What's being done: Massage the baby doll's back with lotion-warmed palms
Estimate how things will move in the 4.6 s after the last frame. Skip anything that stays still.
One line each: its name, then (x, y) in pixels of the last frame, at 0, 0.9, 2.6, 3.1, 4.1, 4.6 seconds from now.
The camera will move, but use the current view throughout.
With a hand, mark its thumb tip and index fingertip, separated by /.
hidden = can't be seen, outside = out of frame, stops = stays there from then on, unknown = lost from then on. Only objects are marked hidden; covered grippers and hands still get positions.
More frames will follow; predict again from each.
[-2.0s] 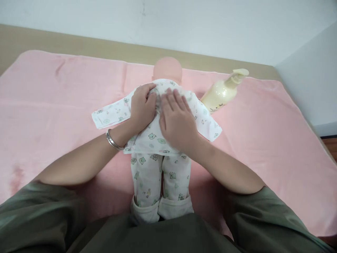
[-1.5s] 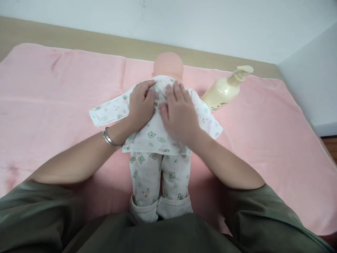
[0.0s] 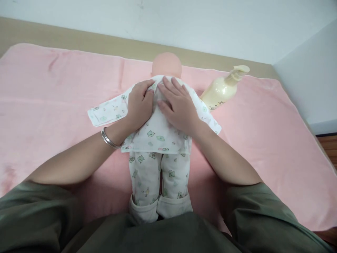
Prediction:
right hand: (160, 101)/(156, 84) (165, 102)/(167, 85) (162, 103)/(163, 85) (165, 95)/(171, 79) (162, 104)/(166, 85) (168, 95)/(172, 80)

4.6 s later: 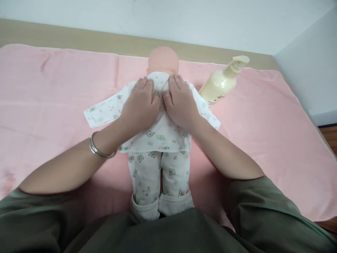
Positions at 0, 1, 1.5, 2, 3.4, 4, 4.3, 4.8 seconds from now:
right hand: (165, 91)/(169, 75) (158, 94)/(158, 76) (160, 90)/(162, 73) (160, 104)/(162, 86) (161, 94)/(163, 76) (161, 91)/(163, 75) (157, 103)/(160, 82) (160, 91)/(163, 73)

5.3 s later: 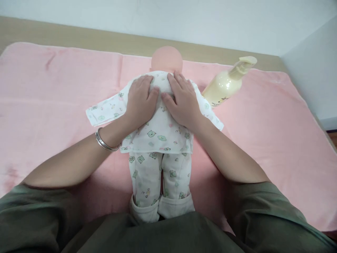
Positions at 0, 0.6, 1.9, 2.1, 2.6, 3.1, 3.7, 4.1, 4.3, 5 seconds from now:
left hand: (161, 83)/(157, 76) (157, 84)/(157, 79) (153, 87)/(154, 80) (154, 89)/(152, 80) (148, 98)/(152, 82) (170, 83)/(171, 71) (187, 18)/(221, 44) (185, 37)/(205, 62) (189, 34)/(212, 60) (189, 48)/(210, 67)
right hand: (161, 92)/(164, 75) (161, 97)/(157, 80) (161, 100)/(156, 87) (162, 100)/(155, 87) (161, 100)/(155, 87) (253, 42)/(229, 8) (209, 52)/(210, 43) (208, 52)/(209, 62) (210, 52)/(208, 61) (216, 57)/(212, 58)

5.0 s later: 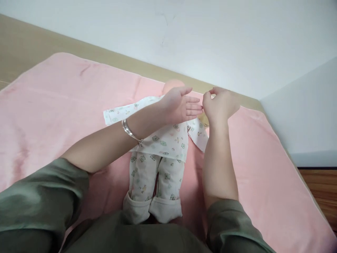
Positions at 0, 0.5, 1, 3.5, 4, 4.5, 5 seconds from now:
left hand: (193, 87)/(206, 100) (171, 74)/(199, 89) unknown
right hand: (210, 94)/(208, 94) (213, 90)/(207, 85) (152, 107)/(155, 73) (126, 128)/(128, 76) (118, 148)/(122, 99) (151, 99)/(163, 70) (173, 112)/(165, 91)

